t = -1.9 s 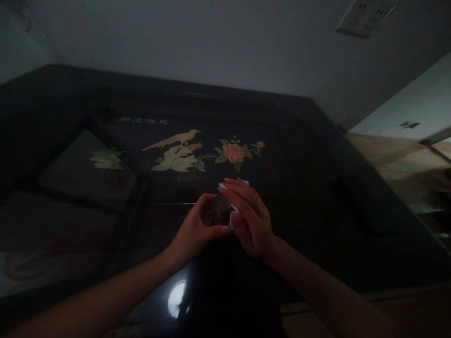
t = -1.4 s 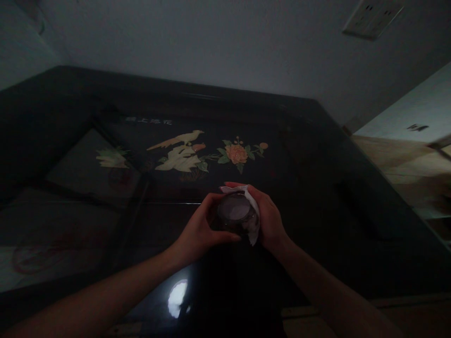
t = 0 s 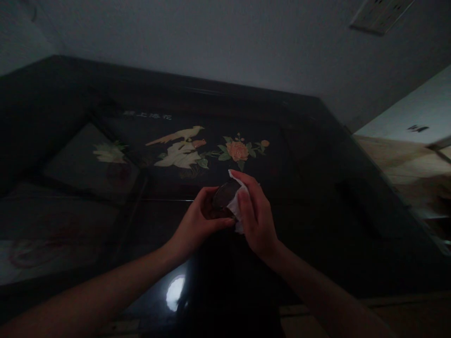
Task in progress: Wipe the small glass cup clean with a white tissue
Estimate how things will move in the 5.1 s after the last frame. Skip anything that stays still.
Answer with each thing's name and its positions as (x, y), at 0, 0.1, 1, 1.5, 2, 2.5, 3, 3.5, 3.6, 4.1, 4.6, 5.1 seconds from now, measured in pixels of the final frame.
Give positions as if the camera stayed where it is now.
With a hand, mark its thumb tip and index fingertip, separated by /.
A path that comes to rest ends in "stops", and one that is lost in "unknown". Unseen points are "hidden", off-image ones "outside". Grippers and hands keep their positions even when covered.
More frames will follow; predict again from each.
small glass cup: (223, 201) (227, 203) (229, 203) (220, 201) (227, 204) (226, 203) (222, 198) (213, 193) (215, 190) (218, 186) (223, 190) (217, 188)
white tissue: (237, 204) (242, 204) (248, 203) (231, 212) (244, 205) (245, 205) (236, 205) (225, 173) (228, 190) (231, 192) (239, 186) (228, 191)
left hand: (237, 222)/(225, 193) (239, 227)/(225, 194) (237, 224)/(226, 193) (236, 222)/(224, 194) (239, 229)/(226, 195) (237, 225)/(224, 195) (234, 209)/(224, 194) (232, 208)/(221, 187) (233, 206)/(220, 184) (231, 205)/(217, 181) (233, 209)/(219, 184) (232, 204)/(219, 183)
right hand: (242, 192)/(231, 174) (247, 183)/(231, 179) (249, 177)/(229, 181) (237, 203)/(226, 179) (251, 191)/(235, 177) (253, 184)/(234, 174) (237, 198)/(223, 173) (227, 202)/(211, 175) (232, 191)/(216, 166) (233, 189)/(221, 162) (242, 166)/(224, 162) (229, 190)/(217, 161)

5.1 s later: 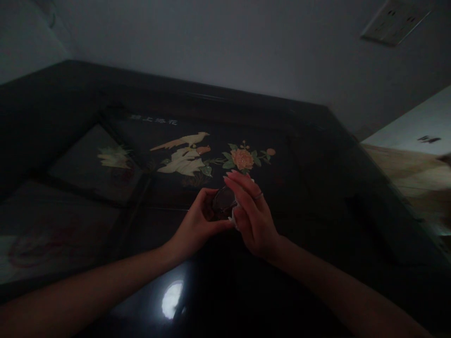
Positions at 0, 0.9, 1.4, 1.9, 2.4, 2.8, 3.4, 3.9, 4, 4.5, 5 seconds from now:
small glass cup: (222, 203) (221, 202) (229, 207) (228, 209) (223, 205) (230, 210) (225, 212) (225, 213) (223, 210) (232, 210) (225, 207)
white tissue: (235, 211) (235, 208) (246, 203) (245, 205) (231, 219) (251, 210) (235, 218) (237, 222) (233, 221) (251, 206) (235, 208)
left hand: (238, 223)/(224, 197) (237, 221)/(222, 198) (241, 232)/(224, 200) (242, 233)/(225, 201) (241, 229)/(223, 199) (244, 243)/(226, 204) (242, 237)/(225, 205) (242, 238)/(226, 203) (241, 231)/(226, 202) (245, 239)/(228, 201) (241, 226)/(226, 201)
right hand: (235, 209)/(224, 177) (238, 199)/(224, 176) (250, 187)/(230, 181) (247, 184)/(227, 183) (237, 211)/(223, 184) (247, 182)/(225, 188) (243, 204)/(220, 190) (243, 210)/(222, 194) (236, 216)/(216, 196) (247, 184)/(227, 185) (242, 195)/(221, 188)

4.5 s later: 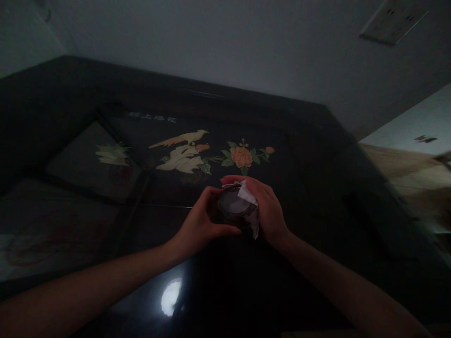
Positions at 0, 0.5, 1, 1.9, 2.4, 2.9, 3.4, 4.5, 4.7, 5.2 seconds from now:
small glass cup: (231, 206) (224, 202) (234, 197) (223, 205) (212, 197) (210, 196) (209, 191) (215, 188) (219, 186) (213, 193)
white tissue: (249, 201) (234, 203) (258, 187) (225, 185) (224, 189) (230, 195) (228, 198) (221, 222) (217, 215) (229, 209)
left hand: (243, 233)/(227, 197) (239, 221)/(225, 197) (233, 216)/(226, 184) (215, 186)/(229, 189) (206, 180)/(220, 179) (205, 180)/(221, 181) (206, 179)/(220, 182) (204, 183)/(218, 183) (210, 185)/(223, 186) (203, 184)/(219, 184)
right hand: (246, 179)/(227, 181) (241, 190)/(220, 183) (257, 164)/(242, 165) (235, 200)/(220, 190) (231, 228)/(218, 187) (253, 202)/(220, 186) (246, 209)/(222, 195) (227, 223)/(207, 208) (222, 217)/(205, 194) (237, 211)/(224, 193)

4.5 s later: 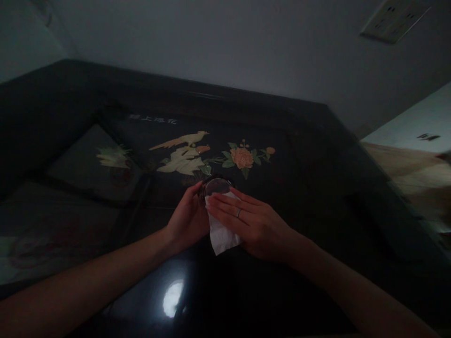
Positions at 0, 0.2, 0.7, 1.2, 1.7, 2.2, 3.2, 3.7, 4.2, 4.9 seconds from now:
small glass cup: (216, 191) (220, 188) (214, 196) (221, 189) (224, 188) (225, 187) (222, 199) (217, 201) stops
white tissue: (222, 225) (218, 218) (230, 212) (214, 227) (217, 221) (216, 217) (242, 218) (233, 207) (237, 210) (240, 219)
left hand: (205, 185)/(219, 185) (211, 188)/(224, 188) (204, 186)/(220, 186) (212, 188)/(229, 195) (214, 190)/(230, 193) (215, 190)/(228, 192) (211, 187)/(230, 190) stops
right hand: (228, 226)/(208, 211) (224, 220)/(206, 197) (238, 214)/(225, 195) (225, 225)/(205, 205) (225, 221)/(205, 201) (226, 219)/(206, 198) (252, 225)/(234, 200) (243, 211)/(225, 189) (244, 214)/(226, 192) (248, 222)/(229, 199)

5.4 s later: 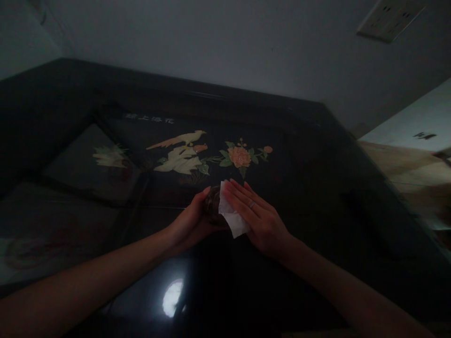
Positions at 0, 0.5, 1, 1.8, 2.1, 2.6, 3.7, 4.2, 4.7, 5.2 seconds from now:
small glass cup: (214, 204) (215, 198) (215, 200) (215, 197) (214, 197) (217, 187) (216, 198) (217, 202) (215, 194) (221, 186)
white tissue: (232, 212) (230, 236) (238, 210) (236, 205) (232, 221) (216, 220) (242, 217) (237, 203) (234, 225) (219, 216)
left hand: (214, 189)/(229, 194) (204, 185)/(225, 188) (208, 185)/(226, 188) (206, 184)/(225, 187) (205, 185)/(224, 187) (209, 186)/(231, 196) (208, 185)/(228, 189) (210, 187)/(227, 189) (207, 185)/(227, 188) (212, 188)/(231, 196)
right hand: (239, 215)/(222, 191) (239, 240)/(219, 217) (245, 220)/(228, 195) (248, 216)/(229, 197) (240, 233)/(221, 212) (221, 230)/(204, 208) (251, 229)/(233, 204) (243, 217)/(228, 192) (242, 237)/(221, 218) (224, 226)/(205, 205)

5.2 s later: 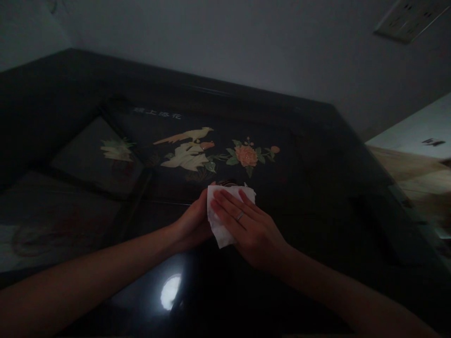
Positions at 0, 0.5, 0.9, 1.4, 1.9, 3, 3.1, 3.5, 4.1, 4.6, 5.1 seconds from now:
small glass cup: (228, 185) (221, 201) (225, 198) (225, 198) (224, 199) (224, 197) (223, 195) (219, 200) (219, 197) (215, 200) (225, 194)
white tissue: (225, 216) (239, 199) (242, 228) (227, 211) (245, 219) (241, 223) (237, 223) (237, 205) (234, 216) (234, 202) (231, 229)
right hand: (230, 226)/(211, 204) (245, 213)/(228, 190) (250, 241)/(230, 217) (234, 221)/(216, 199) (249, 233)/(236, 206) (246, 235)/(231, 210) (243, 236)/(225, 212) (243, 218)/(227, 196) (240, 228)/(223, 206) (239, 215)/(225, 193) (238, 241)/(218, 218)

